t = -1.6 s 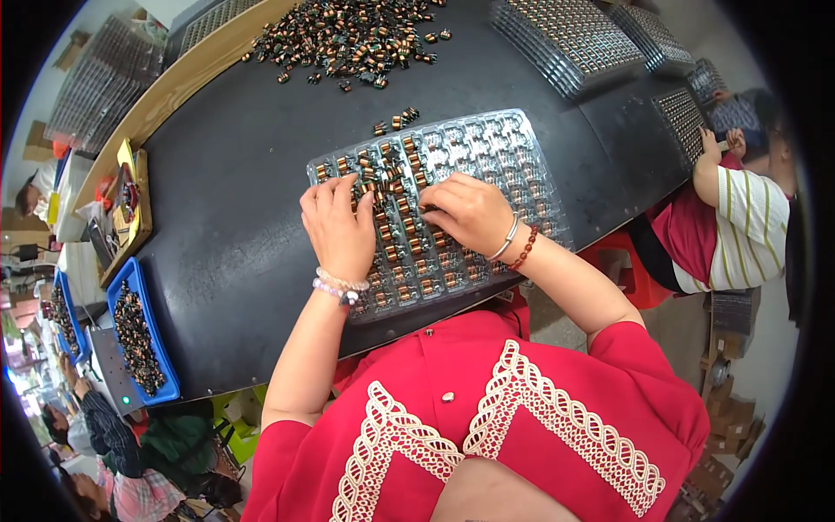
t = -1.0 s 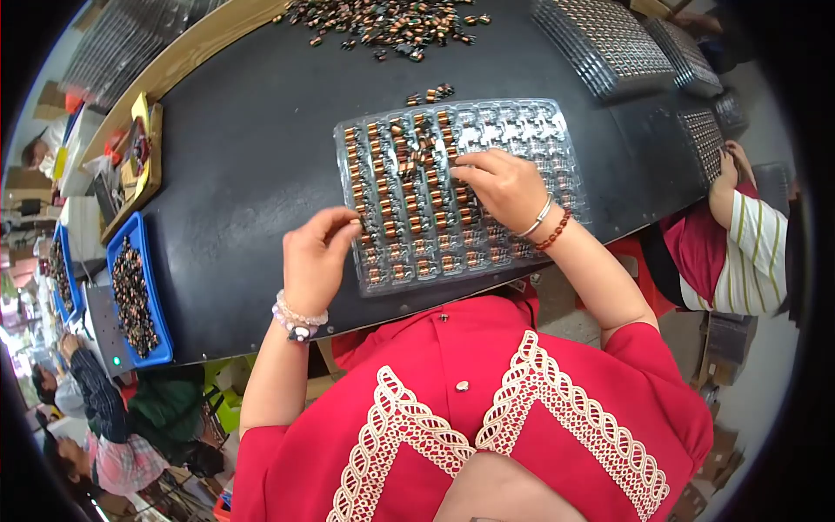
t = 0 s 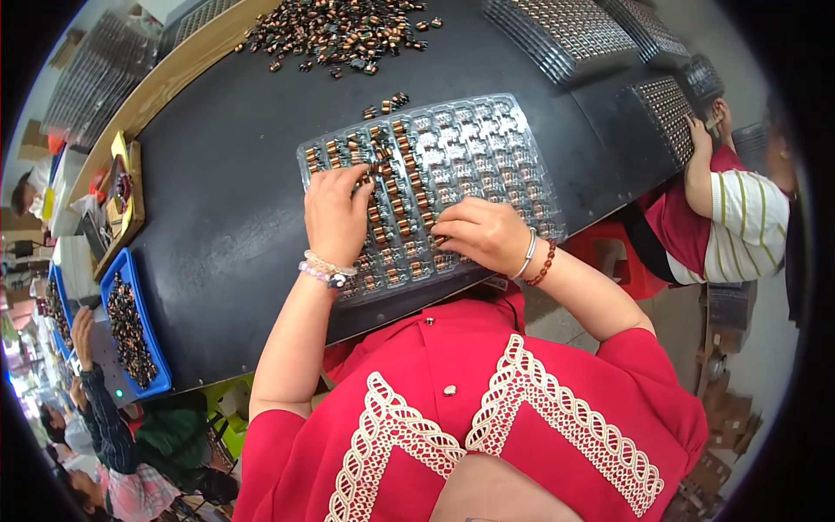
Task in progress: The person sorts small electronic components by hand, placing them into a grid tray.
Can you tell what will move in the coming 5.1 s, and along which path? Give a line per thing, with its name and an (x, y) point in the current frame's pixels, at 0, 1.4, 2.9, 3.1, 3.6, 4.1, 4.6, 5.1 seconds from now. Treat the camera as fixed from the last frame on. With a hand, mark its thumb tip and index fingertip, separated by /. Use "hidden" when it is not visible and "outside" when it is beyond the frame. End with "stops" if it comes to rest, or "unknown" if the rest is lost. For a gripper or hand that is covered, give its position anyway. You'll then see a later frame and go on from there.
left hand: (368, 186)/(364, 174) (362, 261)/(357, 255) (349, 203)/(346, 194) (365, 235)/(363, 225) (384, 253)/(380, 247) (353, 148)/(346, 133) (356, 144)/(354, 133) (344, 223)/(340, 206)
right hand: (445, 244)/(438, 229) (409, 201)/(401, 182) (419, 241)/(419, 230) (413, 223)/(417, 215) (411, 219)/(420, 213) (410, 219)/(421, 211) (411, 216)/(423, 211) (421, 227)/(412, 217)

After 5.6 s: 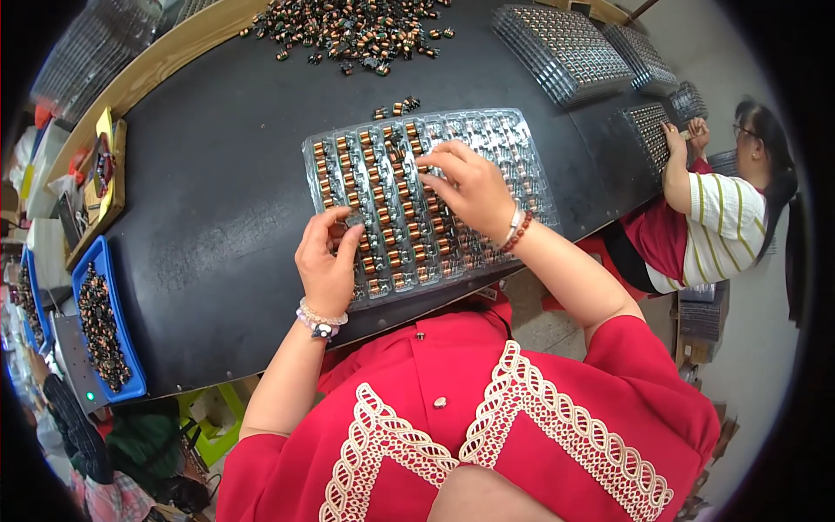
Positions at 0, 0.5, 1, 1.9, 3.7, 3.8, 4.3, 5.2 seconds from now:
left hand: (357, 228)/(350, 208) (337, 285)/(340, 274) (341, 309)/(356, 287) (370, 157)/(362, 143) (378, 126)/(377, 112) (377, 120)/(376, 105) (364, 239)/(361, 215) (352, 275)/(347, 260)
right hand: (424, 181)/(423, 166) (405, 159)/(395, 136) (412, 167)/(404, 147) (432, 197)/(427, 187) (397, 118)/(397, 108) (397, 115)/(396, 105) (411, 197)/(408, 183) (430, 264)/(420, 251)

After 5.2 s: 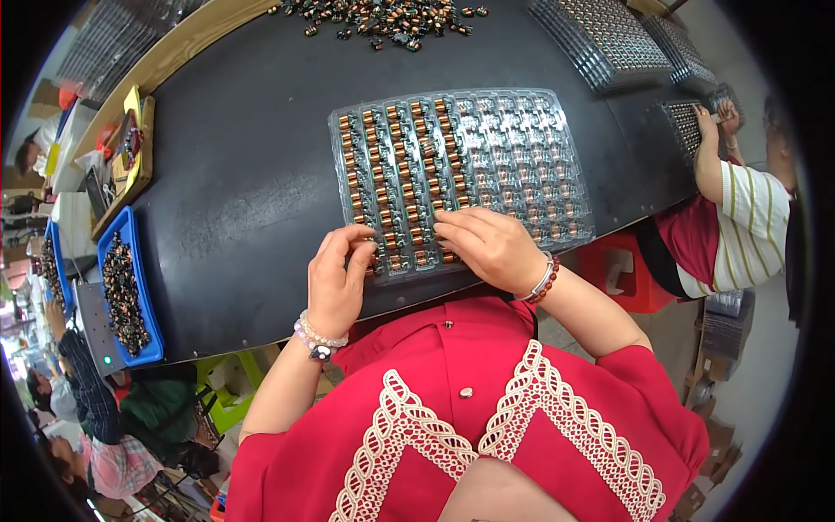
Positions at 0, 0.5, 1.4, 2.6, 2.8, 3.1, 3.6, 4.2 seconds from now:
clear plastic grid tray: (461, 179) (461, 179) (461, 179) (461, 179) (461, 179) (461, 179) (464, 192) (429, 190)
left hand: (372, 250)/(368, 235) (384, 261)/(377, 247) (397, 273)/(399, 258) (388, 264)/(390, 255) (384, 248)/(388, 236) (373, 185)/(376, 168) (406, 101)/(395, 108) (354, 69)/(350, 70)
right hand: (453, 244)/(443, 229) (454, 233)/(450, 219) (465, 234)/(458, 220) (456, 203)/(447, 186) (441, 165)/(433, 150) (448, 126)/(438, 113) (577, 120)/(562, 145) (522, 86)/(537, 107)

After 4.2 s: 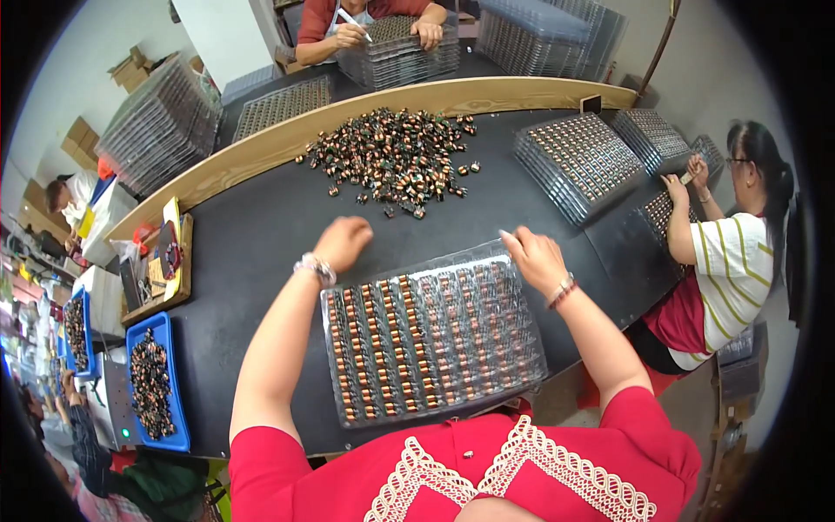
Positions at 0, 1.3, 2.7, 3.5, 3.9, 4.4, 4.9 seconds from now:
pile of copper coil components: (389, 157) (389, 157) (390, 150) (394, 172) stops
copper coil component: hidden hidden hidden hidden (477, 265) (477, 272) (512, 256)
copper coil component: hidden hidden hidden hidden (403, 253) (430, 272) (424, 276)
left hand: (368, 233)/(364, 231) (337, 358)/(321, 331) (393, 177)/(383, 164) (356, 202)/(352, 200) (390, 256)/(388, 249) (415, 276)/(409, 273) (410, 271)/(407, 257)
right hand: (504, 241)/(518, 255) (522, 315)/(532, 314) (400, 192)/(405, 171) (475, 216)/(466, 215) (477, 270)/(473, 258) (481, 270)/(473, 263) (517, 252)/(511, 241)

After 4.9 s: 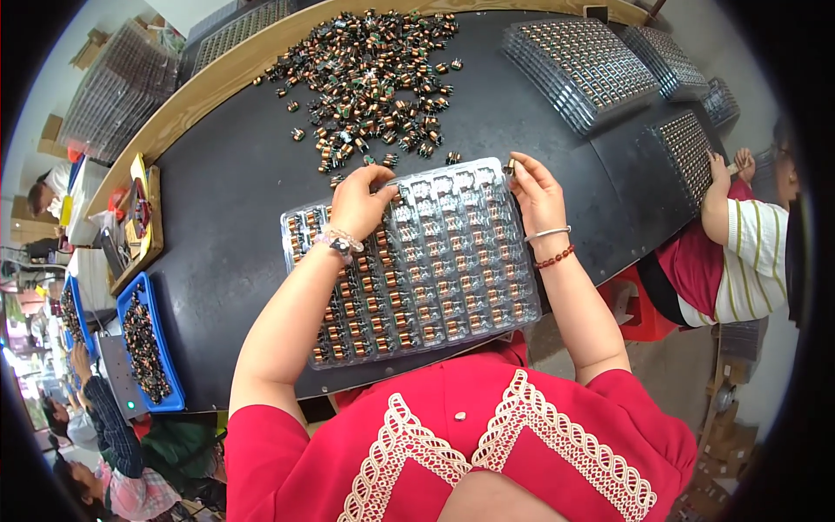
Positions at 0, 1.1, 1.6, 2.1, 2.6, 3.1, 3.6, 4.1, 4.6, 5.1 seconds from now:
copper coil component: (510, 170) (519, 171) (503, 183) (475, 181) (474, 178) (470, 187) stops
copper coil component: (391, 193) (381, 207) stops
copper coil component: hidden hidden hidden (337, 181) (343, 181) (341, 174) (339, 171) (340, 171) (334, 163) (397, 197)
left hand: (388, 187)/(385, 171) (363, 210)/(352, 201) (321, 209)/(317, 207) (340, 183)/(341, 172) (348, 189)/(350, 176) (334, 176)/(340, 164) (333, 175)/(334, 165) (334, 175)/(335, 167) (330, 168)/(327, 161) (397, 203)/(392, 197)
right hand: (516, 165)/(509, 152) (528, 171)/(523, 157) (512, 181)/(507, 167) (477, 183)/(473, 170) (475, 181)/(476, 169) (476, 195)/(471, 182) (475, 194)/(474, 184) (476, 194)/(477, 189) (457, 164)/(464, 157) (459, 154)/(455, 148)

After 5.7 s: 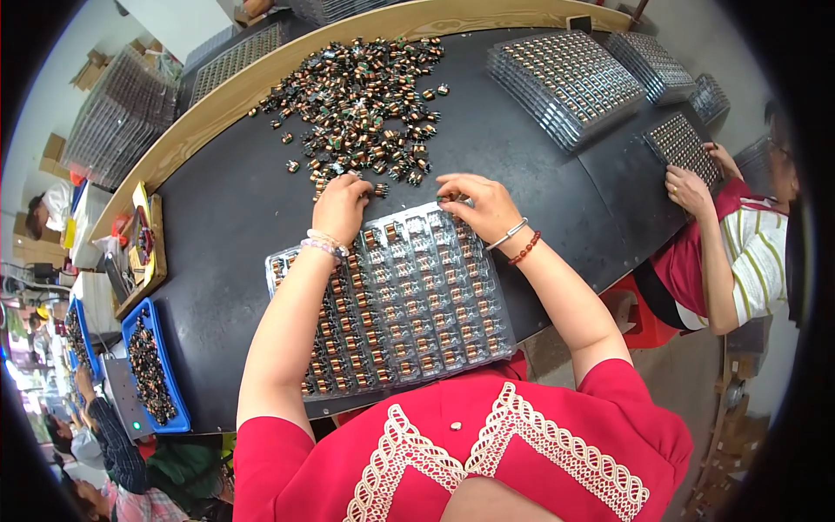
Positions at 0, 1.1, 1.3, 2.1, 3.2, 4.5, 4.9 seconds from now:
copper coil component: (445, 198) (444, 213) (436, 216) (424, 223) stops
left hand: (365, 200)/(367, 190) (394, 201)/(388, 193) (379, 193)/(380, 178) (351, 190)/(357, 193) (329, 199)/(320, 183) (373, 232)/(368, 220) (400, 251)/(395, 244)
right hand: (447, 204)/(442, 191) (449, 218)/(446, 206) (439, 221)/(438, 210) (423, 164)/(421, 156) (451, 224)/(447, 212) (435, 197)/(432, 187) (446, 215)/(445, 209)

